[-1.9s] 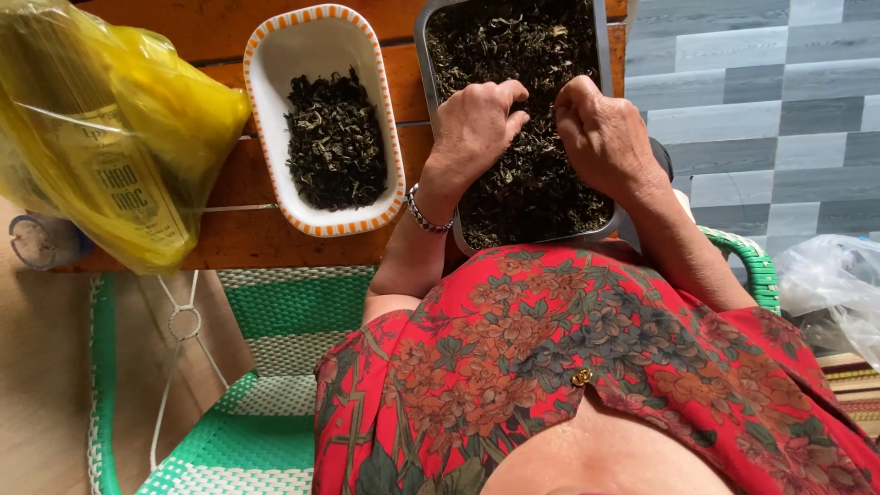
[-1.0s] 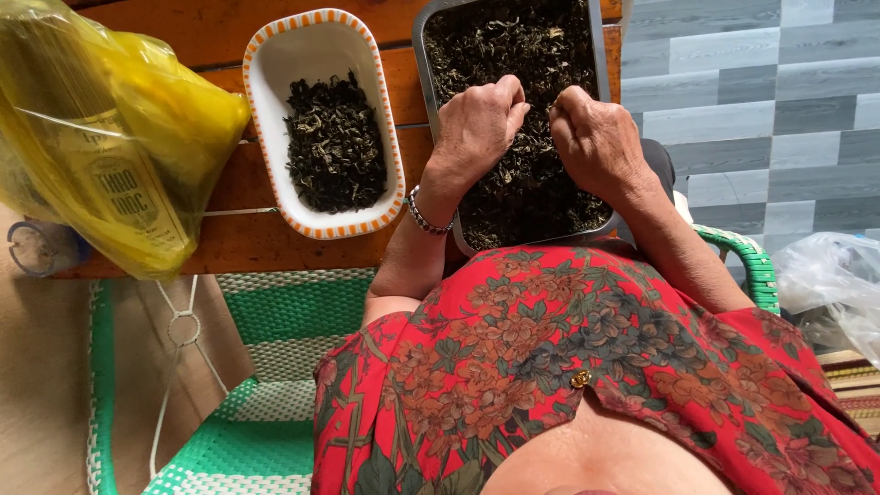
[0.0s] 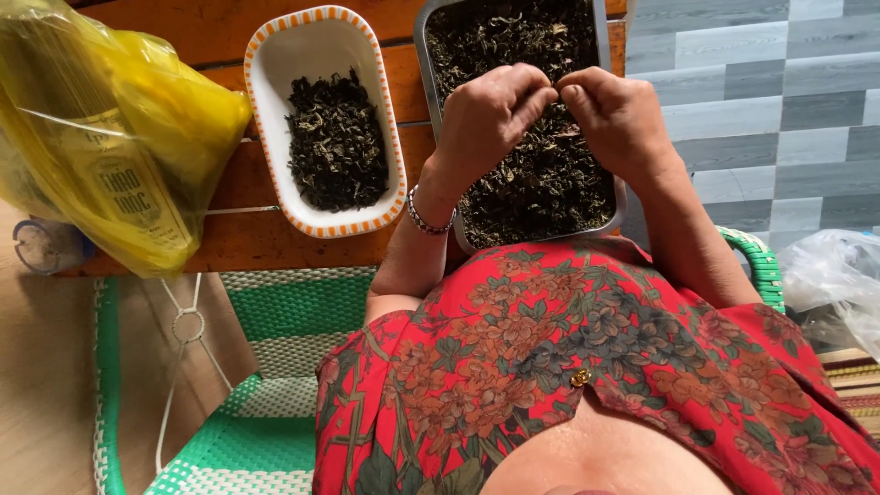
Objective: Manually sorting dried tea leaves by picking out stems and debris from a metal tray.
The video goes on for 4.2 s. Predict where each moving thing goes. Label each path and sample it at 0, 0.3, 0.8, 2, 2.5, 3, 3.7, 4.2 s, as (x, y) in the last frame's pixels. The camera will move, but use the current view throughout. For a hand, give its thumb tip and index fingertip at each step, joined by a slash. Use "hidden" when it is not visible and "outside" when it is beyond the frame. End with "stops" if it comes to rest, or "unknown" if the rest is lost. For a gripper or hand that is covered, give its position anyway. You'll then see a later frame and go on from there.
left hand: (552, 93)/(543, 91) (532, 68)/(528, 83) (508, 55)/(524, 68) (485, 43)/(484, 57) (482, 42)/(482, 53) (506, 41)/(505, 49) (475, 30)/(480, 25) (485, 30)/(487, 34)
right hand: (567, 88)/(561, 86) (553, 109)/(571, 101) (554, 97)/(545, 97) (577, 144)/(590, 112) (562, 137)/(560, 120) (552, 76)/(557, 34) (519, 48)/(515, 50) (497, 32)/(520, 42)

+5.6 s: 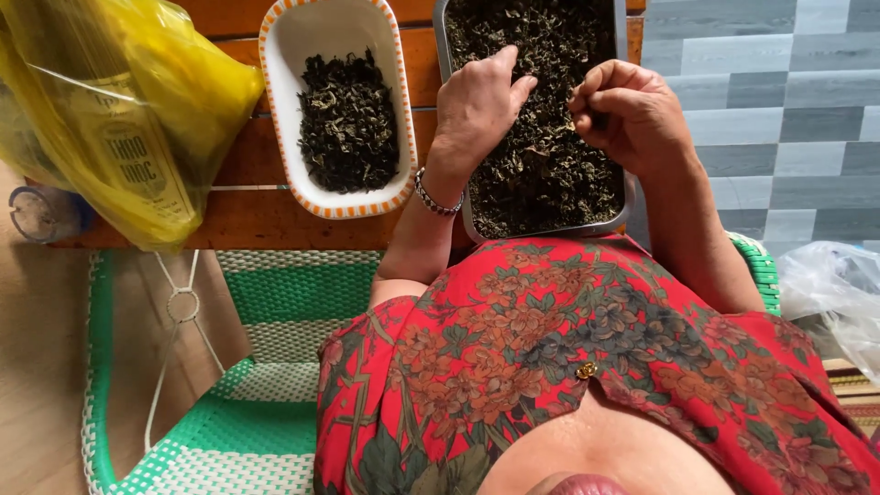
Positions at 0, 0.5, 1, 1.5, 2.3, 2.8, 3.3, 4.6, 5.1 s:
small bunch of dried tea leaves: hidden hidden hidden hidden hidden hidden (602, 112) hidden (585, 68)
left hand: (535, 82)/(512, 70) (519, 53)/(516, 50) (529, 87)/(515, 70) (535, 88)/(525, 90) (522, 44)/(531, 38) (503, 43)/(519, 41) (490, 25)/(502, 28) (514, 28)/(523, 25) (513, 28)/(521, 25)
right hand: (589, 103)/(591, 91) (595, 83)/(595, 91) (548, 98)/(555, 88) (554, 97)/(560, 96) (589, 82)/(578, 75) (557, 75)/(563, 75) (582, 78)/(578, 88) (571, 45)/(573, 62) (594, 43)/(579, 38)

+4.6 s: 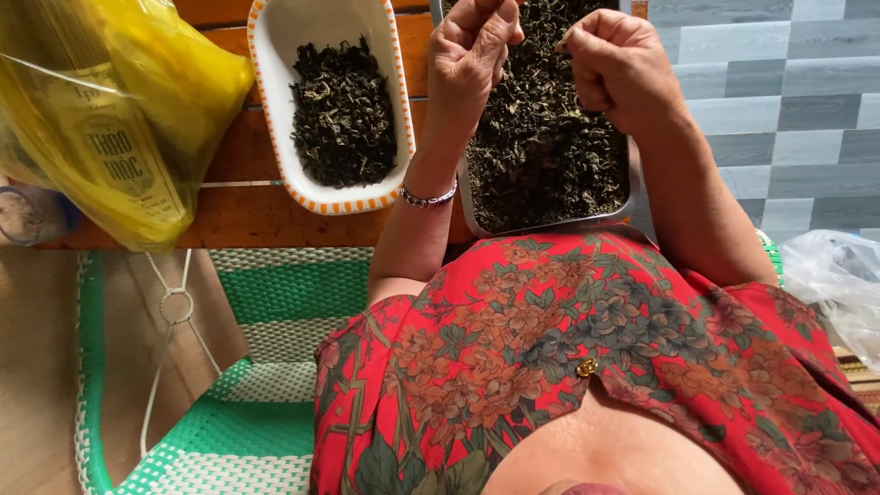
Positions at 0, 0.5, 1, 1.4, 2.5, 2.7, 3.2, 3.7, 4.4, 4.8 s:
small bunch of dried tea leaves: hidden (585, 54) hidden hidden hidden (630, 83) hidden hidden hidden hidden
left hand: (511, 11)/(519, 8) (509, 11)/(518, 9) (504, 13)/(514, 12) (511, 17)/(518, 8) (537, 59)/(537, 37) (548, 69)/(539, 47) (539, 68)/(535, 55) (535, 54)/(537, 39) (540, 71)/(529, 72) (522, 40)/(519, 42)
right hand: (570, 30)/(572, 48) (594, 27)/(578, 23) outside/(595, 11) (589, 42)/(575, 45) (597, 39)/(600, 45) (626, 64)/(621, 55) (582, 93)/(587, 76) (608, 75)/(616, 77) (602, 107)/(601, 98) (597, 111)/(601, 99)

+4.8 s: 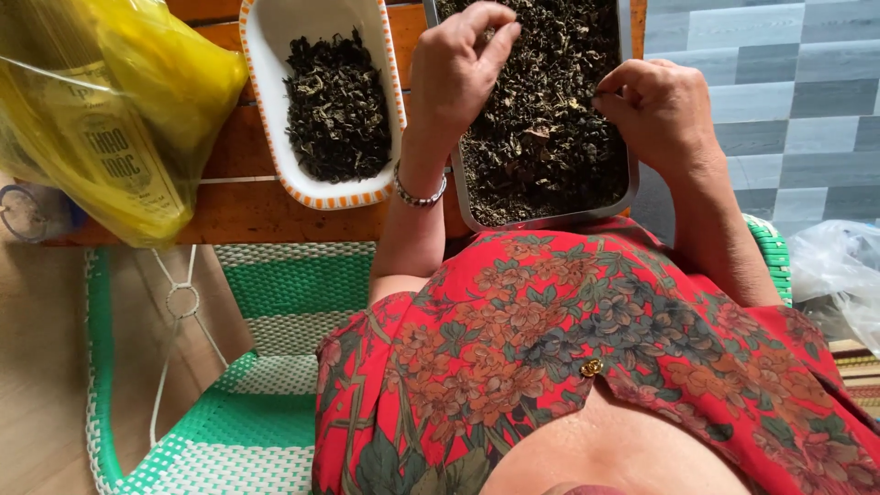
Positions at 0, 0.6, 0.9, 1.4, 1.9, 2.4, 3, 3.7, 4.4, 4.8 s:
left hand: (517, 30)/(514, 32) (512, 87)/(509, 81) (479, 82)/(476, 71) (499, 87)/(492, 71) (506, 82)/(496, 81) (497, 48)/(504, 50) (492, 52)/(502, 38) (536, 17)/(535, 14) (533, 57)/(541, 52) (522, 66)/(530, 58)
right hand: (598, 101)/(601, 89) (589, 78)/(577, 84) (588, 80)/(583, 83) (603, 79)/(584, 95) (600, 98)/(594, 113) (610, 97)/(607, 112) (601, 104)/(597, 119) stops

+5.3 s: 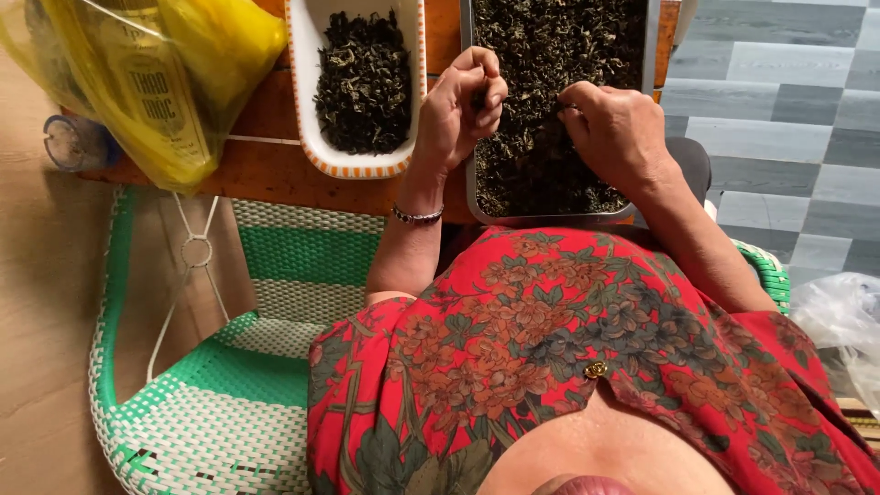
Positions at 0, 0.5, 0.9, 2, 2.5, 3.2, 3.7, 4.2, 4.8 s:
small bunch of dried tea leaves: (477, 99) (470, 111) (472, 116) hidden hidden hidden hidden hidden hidden
left hand: (483, 75)/(491, 76) (482, 82)/(490, 92) (482, 79)/(492, 93) (333, 47)/(297, 16) (325, 37)/(314, 60) (295, 35)/(297, 68) (476, 50)/(475, 30) (249, 449)/(357, 430) outside/(297, 487)
right hand: (566, 108)/(564, 101) (598, 82)/(588, 91) (590, 88)/(575, 107) unknown

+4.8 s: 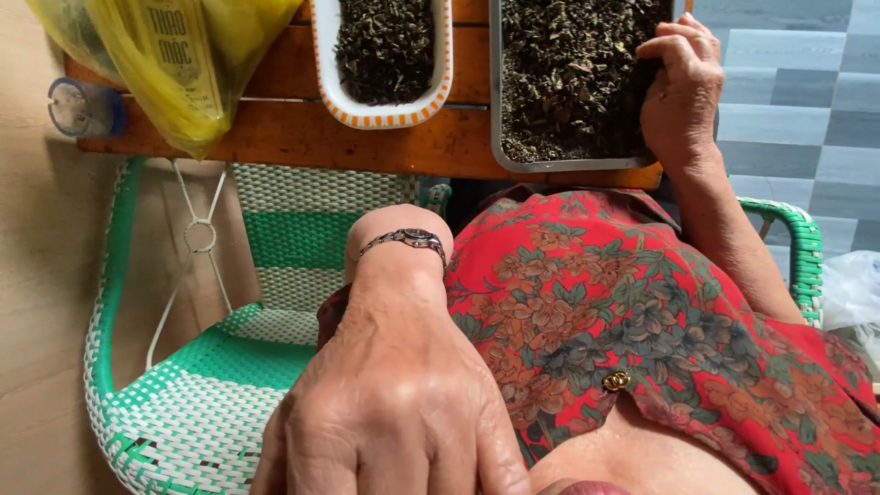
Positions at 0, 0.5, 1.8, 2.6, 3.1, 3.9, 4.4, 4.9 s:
left hand: (299, 438)/(393, 412) (578, 46)/(571, 55) outside outside (566, 1)/outside (568, 3)/outside (535, 7)/outside (542, 29)/outside
right hand: (673, 80)/(642, 50) (665, 91)/(651, 70) (640, 22)/(640, 26) (655, 11)/(657, 21) (605, 52)/(615, 27) (596, 51)/(604, 42) (620, 35)/(620, 48) (632, 25)/(634, 36)

